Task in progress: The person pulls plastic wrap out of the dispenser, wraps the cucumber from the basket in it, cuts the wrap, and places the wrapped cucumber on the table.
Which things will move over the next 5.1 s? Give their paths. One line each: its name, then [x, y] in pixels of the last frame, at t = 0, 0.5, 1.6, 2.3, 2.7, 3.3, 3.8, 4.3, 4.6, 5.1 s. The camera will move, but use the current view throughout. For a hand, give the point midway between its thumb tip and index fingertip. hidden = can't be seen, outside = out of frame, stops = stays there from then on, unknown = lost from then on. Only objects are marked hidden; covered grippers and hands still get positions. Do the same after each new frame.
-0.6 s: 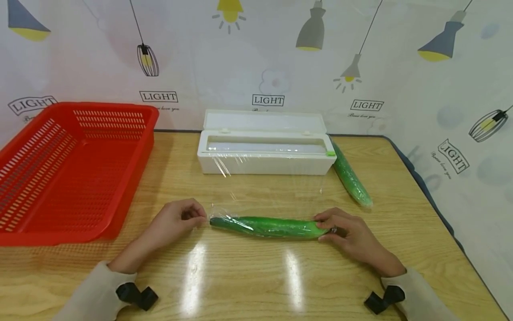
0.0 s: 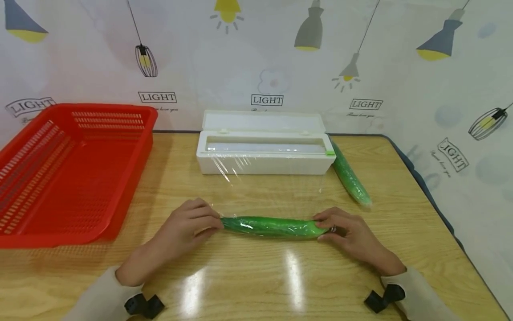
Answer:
green cucumber: [269, 226] [269, 225] [269, 214] [268, 208] [268, 204] [267, 201] [267, 198] [267, 197] [267, 194] [266, 191]
clear plastic wrap sheet: [268, 192] [268, 191] [268, 186] [268, 183] [267, 181] [267, 179] [266, 178] stops
left hand: [225, 224] [227, 222] [228, 211] [227, 206] [224, 202] [222, 195] [221, 191] [221, 195] [221, 192] [220, 186]
right hand: [316, 230] [316, 227] [313, 214] [315, 208] [314, 203] [312, 202] [313, 198] [313, 197] [316, 194] [315, 191]

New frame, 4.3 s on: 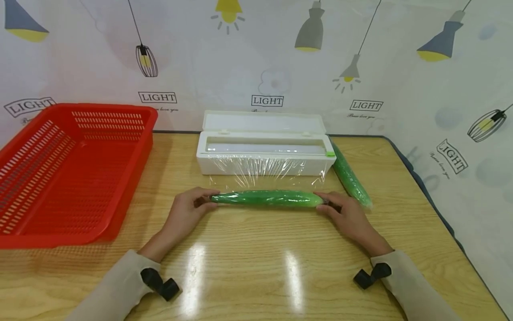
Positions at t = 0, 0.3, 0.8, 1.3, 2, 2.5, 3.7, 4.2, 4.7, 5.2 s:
green cucumber: [267, 198] [267, 195] [266, 192] [266, 190] [266, 187] [266, 184] stops
left hand: [221, 196] [221, 192] [220, 186] [219, 185] [221, 181] [221, 180] [221, 177] [220, 179] [214, 170] [285, 158]
right hand: [314, 198] [317, 195] [315, 192] [316, 191] [313, 190] [313, 187] [311, 184] [321, 171] [323, 155] [319, 155]

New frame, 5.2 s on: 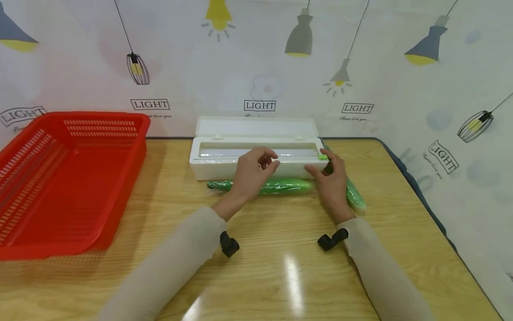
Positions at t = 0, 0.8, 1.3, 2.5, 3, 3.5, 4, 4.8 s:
left hand: [277, 161] [317, 156] [322, 157] [313, 160] [311, 160] [309, 159] stops

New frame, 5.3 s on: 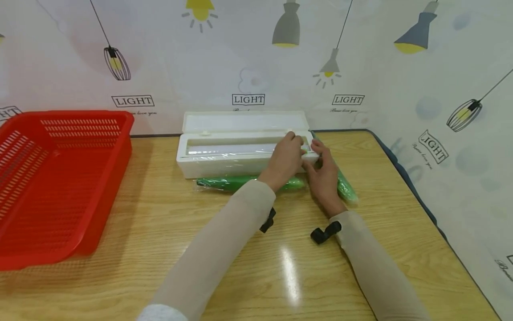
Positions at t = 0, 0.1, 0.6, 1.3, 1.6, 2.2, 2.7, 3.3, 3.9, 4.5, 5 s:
left hand: [302, 150] [304, 150] [304, 153] [302, 154] [300, 153] [295, 152] [293, 153] [292, 152] [290, 152] stops

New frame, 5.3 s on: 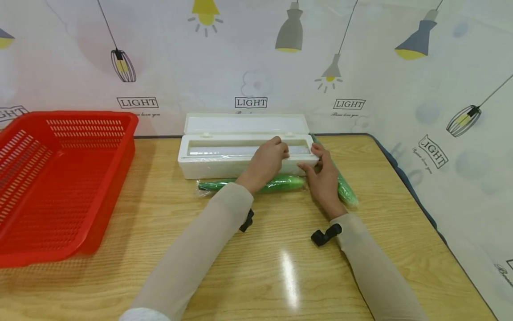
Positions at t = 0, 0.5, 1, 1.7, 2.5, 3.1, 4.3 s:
left hand: [288, 155] [285, 154] [282, 155] [275, 155] [268, 155] [264, 154] [256, 154]

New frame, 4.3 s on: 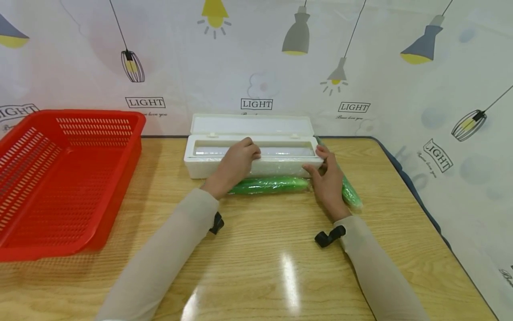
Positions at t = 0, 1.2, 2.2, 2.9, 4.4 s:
left hand: [262, 155] [251, 155] [241, 155] [233, 156] [225, 156]

